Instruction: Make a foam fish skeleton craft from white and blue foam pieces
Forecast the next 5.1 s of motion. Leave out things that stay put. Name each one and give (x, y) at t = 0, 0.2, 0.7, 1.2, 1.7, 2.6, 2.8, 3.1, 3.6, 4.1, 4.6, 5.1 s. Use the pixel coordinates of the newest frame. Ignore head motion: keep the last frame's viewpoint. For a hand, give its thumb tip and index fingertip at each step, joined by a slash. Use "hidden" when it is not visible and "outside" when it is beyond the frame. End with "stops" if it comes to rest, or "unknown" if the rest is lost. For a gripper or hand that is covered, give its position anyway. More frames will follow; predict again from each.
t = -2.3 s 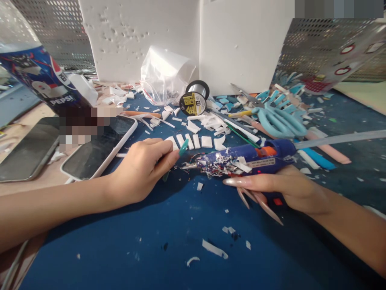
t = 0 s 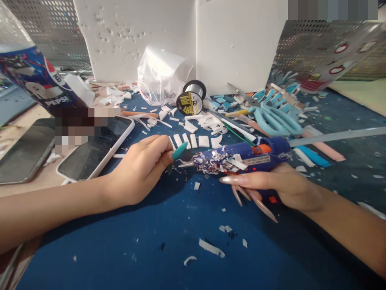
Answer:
dark blue hot glue gun: (248, 157) (247, 156) (247, 157) (247, 155) (249, 145) (325, 147) (321, 148) outside (367, 176) stops
thin wire loop with colored beads: (176, 168) (176, 168) (176, 168) (177, 168) (187, 163) (197, 170) (197, 169) (196, 167) (200, 164) (206, 167) (216, 181) (191, 172)
left hand: (169, 149)/(165, 162) (169, 150)/(164, 162) (169, 151)/(164, 163) (172, 151)/(161, 165) (172, 151)/(161, 167) (181, 169)/(172, 177) (181, 168)/(172, 176) (179, 165)/(172, 176) (178, 160)/(173, 173) (190, 168)/(182, 178) (236, 126)/(213, 155) (177, 158)/(166, 178)
right hand: (227, 179)/(244, 194) (228, 180)/(239, 192) (228, 180)/(236, 191) (228, 177)/(237, 192) (234, 166)/(241, 176) (330, 171)/outside (338, 172)/outside (344, 179)/outside (281, 192)/(237, 156) (254, 201)/(228, 150) (203, 219)/(207, 191) (206, 157)/(218, 190)

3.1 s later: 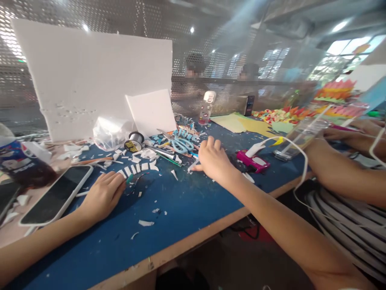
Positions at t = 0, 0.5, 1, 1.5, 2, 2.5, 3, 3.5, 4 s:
dark blue hot glue gun: (222, 151) (217, 160) stops
thin wire loop with colored beads: (135, 180) (135, 176) (137, 177) (130, 177) (128, 181) (130, 187) (133, 192) stops
left hand: (124, 181)/(122, 189) (122, 178)/(121, 186) (128, 179)/(126, 187) (129, 157)/(127, 168) (120, 176)/(116, 190) (124, 179)/(120, 193) (127, 183)/(119, 198) stops
right hand: (195, 164)/(202, 146) (171, 177)/(157, 167) (163, 186)/(149, 166) (126, 193)/(133, 185) (132, 171)/(141, 184) (133, 176)/(144, 188) (133, 182)/(149, 192) stops

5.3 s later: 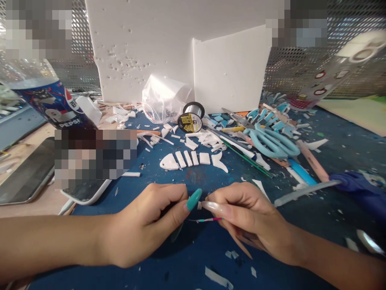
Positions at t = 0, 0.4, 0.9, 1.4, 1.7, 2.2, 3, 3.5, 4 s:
thin wire loop with colored beads: (204, 220) (204, 220) (199, 203) (196, 195) (192, 191) (182, 174) (191, 170) (198, 182) (206, 197)
left hand: (194, 201)/(177, 220) (193, 201)/(178, 221) (185, 186)/(175, 207) (179, 179)/(174, 202) (170, 169)/(167, 194) (158, 152)/(158, 173) (188, 180)/(177, 203) (205, 216)/(195, 229) (202, 202)/(193, 219)
right hand: (207, 202)/(238, 234) (208, 202)/(241, 234) (210, 190)/(227, 216) (210, 183)/(218, 212) (214, 179)/(208, 207) (210, 173)/(207, 173) (207, 178)/(204, 163) (200, 189)/(201, 179) (210, 176)/(212, 166)

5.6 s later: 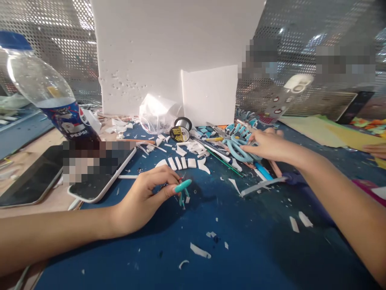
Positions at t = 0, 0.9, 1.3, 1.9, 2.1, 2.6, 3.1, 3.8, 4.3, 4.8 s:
light blue scissors: (235, 146) (240, 143) (226, 152) (224, 179) (226, 181) (221, 184) (220, 184) (219, 183) (218, 183) (218, 178)
left hand: (179, 184)/(179, 196) (175, 180)/(177, 191) (176, 178)/(177, 189) (175, 178)/(175, 189) (175, 178)/(175, 189) (175, 180)/(176, 190) (175, 181)/(176, 191) (175, 182)/(175, 193) (175, 181)/(174, 192) (176, 178)/(176, 189)
right hand: (241, 147)/(250, 144) (232, 145)/(230, 156) (220, 162)/(224, 151) (217, 201)/(220, 182) (220, 202)/(222, 187) (218, 206)/(220, 188) (218, 208)/(219, 187) (217, 205)/(219, 187) (216, 205)/(220, 187) (213, 195)/(225, 181)

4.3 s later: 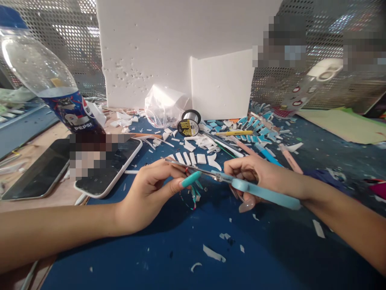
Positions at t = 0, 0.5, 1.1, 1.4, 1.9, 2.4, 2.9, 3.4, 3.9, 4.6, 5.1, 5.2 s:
light blue scissors: (236, 183) (236, 177) (245, 139) (241, 142) (250, 151) stops
thin wire loop with colored beads: (192, 198) (191, 194) (193, 196) (195, 193) (193, 191) (195, 192) (195, 188) (197, 187) (202, 182) (197, 209) (203, 191) (198, 190)
left hand: (187, 179)/(187, 192) (188, 176)/(188, 188) (190, 177)/(190, 191) (189, 176)/(190, 189) (189, 174)/(187, 189) (188, 175)/(185, 188) (187, 172)/(185, 186) (185, 174)/(188, 187) (198, 193)/(193, 163) (199, 201)/(218, 190) (197, 195)/(196, 196) (197, 193)/(192, 194)
right hand: (233, 207)/(236, 186) (229, 195)/(241, 180) (248, 143)/(255, 141) (245, 148)/(253, 141) (240, 148)/(242, 144) (203, 211)/(198, 199) (207, 198)/(200, 203) (214, 182)/(209, 191) (210, 185)/(204, 192) (203, 197)/(198, 205) (226, 183)/(220, 170) (250, 142)/(246, 142)

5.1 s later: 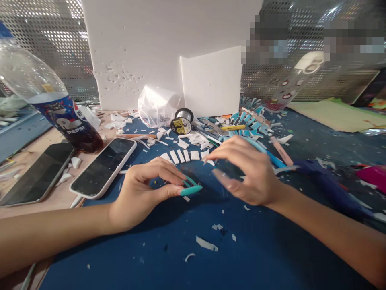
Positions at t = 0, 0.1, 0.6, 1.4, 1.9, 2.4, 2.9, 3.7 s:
light blue scissors: (232, 137) (232, 137) (236, 143) (228, 162) (224, 165) stops
thin wire loop with colored beads: (192, 184) (188, 183) (178, 183) (174, 185) (175, 186) stops
left hand: (187, 188)/(186, 188) (187, 186)/(183, 187) (187, 182)/(181, 163) (185, 179)/(173, 150) (186, 180)/(176, 153) (187, 184)/(178, 157) (187, 183)/(179, 159) (188, 183)/(179, 161)
right hand: (213, 175)/(208, 163) (236, 135)/(234, 136) (241, 148)/(246, 148) (232, 174)/(237, 163) (229, 177)/(234, 169) (231, 178)/(236, 170) (233, 178)/(240, 167) (230, 176)/(236, 170)

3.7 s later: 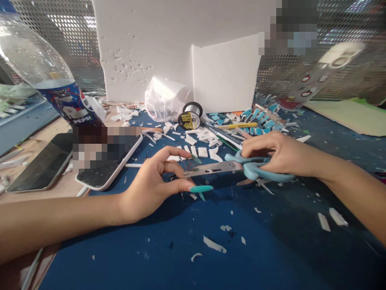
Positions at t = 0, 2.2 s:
left hand: (198, 181)/(189, 157) (197, 183)/(194, 171)

